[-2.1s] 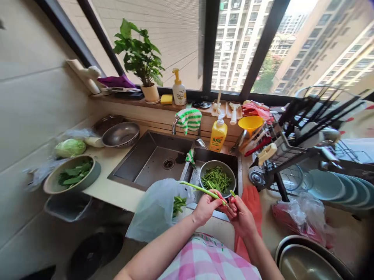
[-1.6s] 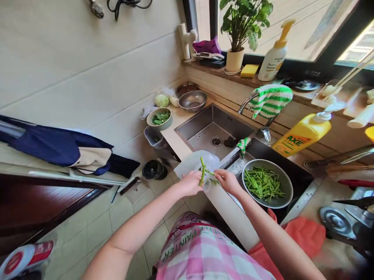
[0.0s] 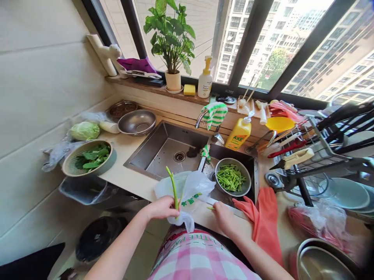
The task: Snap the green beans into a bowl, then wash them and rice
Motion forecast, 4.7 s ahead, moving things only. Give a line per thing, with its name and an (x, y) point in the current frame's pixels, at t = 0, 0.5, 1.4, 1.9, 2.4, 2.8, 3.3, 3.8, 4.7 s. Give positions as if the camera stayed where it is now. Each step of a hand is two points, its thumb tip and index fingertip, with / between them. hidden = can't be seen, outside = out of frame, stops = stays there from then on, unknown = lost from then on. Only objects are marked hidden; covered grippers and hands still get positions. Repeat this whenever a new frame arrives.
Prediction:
long green bean: (174, 187) (218, 170) (227, 162) (228, 161) (230, 163) (228, 165) (228, 166) (230, 167) (232, 174)
left hand: (178, 217)/(178, 217) (235, 195)/(233, 190) (239, 168)/(233, 169) (241, 169)/(236, 172) (243, 175)/(236, 170) (239, 167)/(235, 169) (238, 168)/(233, 169) (241, 171)/(237, 172) (240, 176)/(234, 177)
right hand: (214, 208)/(212, 209) (238, 182)/(234, 178) (240, 175)/(236, 177) (237, 175)/(236, 179) (239, 172)/(237, 175) (240, 173)/(238, 176) (235, 173)/(234, 173) (238, 169)/(237, 174) (237, 173)/(237, 176)

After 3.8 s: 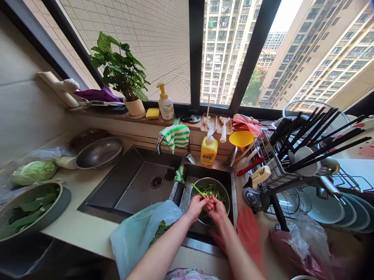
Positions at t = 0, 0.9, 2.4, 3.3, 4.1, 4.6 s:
translucent plastic bag: (144, 233) (144, 233) (144, 233) (142, 243) (147, 241) (147, 241)
long green bean: (200, 192) (203, 201) hidden hidden hidden hidden
long green bean: hidden hidden hidden hidden (176, 241) (147, 262)
left hand: (210, 198)/(208, 197) (211, 202)/(207, 203) (216, 214)/(217, 209) (160, 251)/(160, 252) (191, 247)/(190, 249) (163, 263)/(166, 261)
right hand: (209, 193)/(210, 199) (210, 198)/(211, 202) (211, 198)/(213, 196) (172, 230)/(173, 235) (196, 253)/(200, 262) unknown

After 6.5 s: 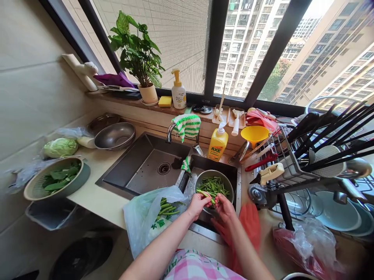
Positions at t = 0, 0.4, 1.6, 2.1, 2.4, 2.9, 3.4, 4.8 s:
long green bean: hidden hidden hidden hidden hidden hidden (177, 222) (203, 193)
left hand: (213, 196)/(211, 197) (210, 188)/(206, 190) (213, 205)/(215, 201) (152, 214)/(154, 200) (135, 208)/(144, 198) (149, 224)/(153, 222) (174, 214)/(174, 216) (219, 197)/(216, 198)
right hand: (214, 194)/(216, 196) (211, 195)/(212, 198) (218, 192)/(219, 185) (172, 216)/(165, 212) (165, 205)/(163, 202) (171, 212)/(171, 213) (185, 230)/(187, 233) (219, 192)/(220, 197)

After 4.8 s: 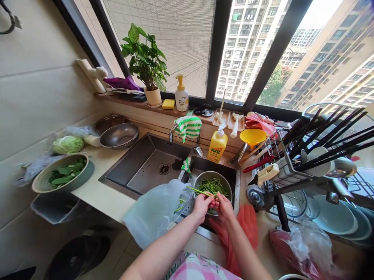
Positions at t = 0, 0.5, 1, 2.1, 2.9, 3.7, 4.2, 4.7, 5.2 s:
long green bean: (202, 192) (208, 185) (206, 186) hidden hidden hidden hidden hidden hidden
long green bean: hidden hidden hidden hidden hidden hidden hidden (185, 217) (212, 214)
left hand: (217, 196)/(214, 197) (216, 192)/(210, 189) (210, 185)/(208, 187) (196, 210)/(194, 207) (143, 203)/(149, 201) (152, 232)/(158, 214) (153, 230)/(157, 217) (191, 217)/(195, 218) (217, 213)/(216, 214)
right hand: (218, 191)/(218, 197) (213, 193)/(213, 196) (211, 191)/(211, 194) (215, 190)/(212, 189) (174, 204)/(167, 203) (179, 201)/(175, 203) (172, 203)/(173, 204) (198, 216)/(200, 217) (228, 233)/(230, 240)

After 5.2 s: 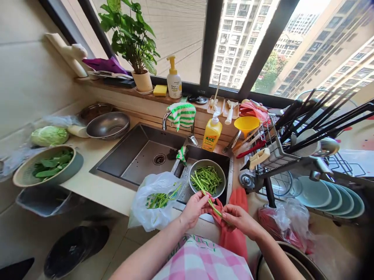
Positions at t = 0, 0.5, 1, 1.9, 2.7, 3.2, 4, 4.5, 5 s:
translucent plastic bag: (158, 201) (158, 201) (158, 201) (158, 201) (158, 201) (158, 201) (155, 199) (152, 200) (150, 200)
long green bean: (207, 198) (199, 196) (216, 189) (203, 187) (202, 182) (207, 183) hidden hidden hidden
left hand: (211, 196)/(210, 197) (209, 188)/(207, 194) (214, 191)/(214, 197) (202, 189)/(202, 195) (203, 188)/(204, 190) (208, 178)/(206, 182) (182, 220)/(180, 218) (174, 226)/(172, 227) (180, 225)/(180, 223)
right hand: (222, 213)/(223, 219) (210, 178)/(215, 185) (210, 172)/(208, 179) unknown

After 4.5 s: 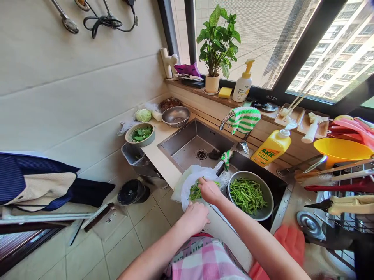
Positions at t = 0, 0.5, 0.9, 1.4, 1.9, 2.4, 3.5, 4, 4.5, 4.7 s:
long green bean: hidden hidden (238, 203) (253, 194) (250, 192) (248, 197) hidden hidden hidden hidden
left hand: (210, 220)/(207, 220) (217, 222)/(216, 221) (242, 204)/(243, 204) (257, 191)/(256, 192) (261, 198)/(256, 196) (252, 193)/(248, 193) (183, 176)/(188, 169) (178, 186)/(190, 179) (165, 187)/(179, 171) (170, 178)/(183, 168)
right hand: (203, 189)/(201, 191) (204, 189)/(202, 190) (259, 217)/(261, 220) (275, 200)/(271, 209) (264, 193)/(257, 200) (250, 201)/(252, 208) (210, 182)/(204, 174) unknown

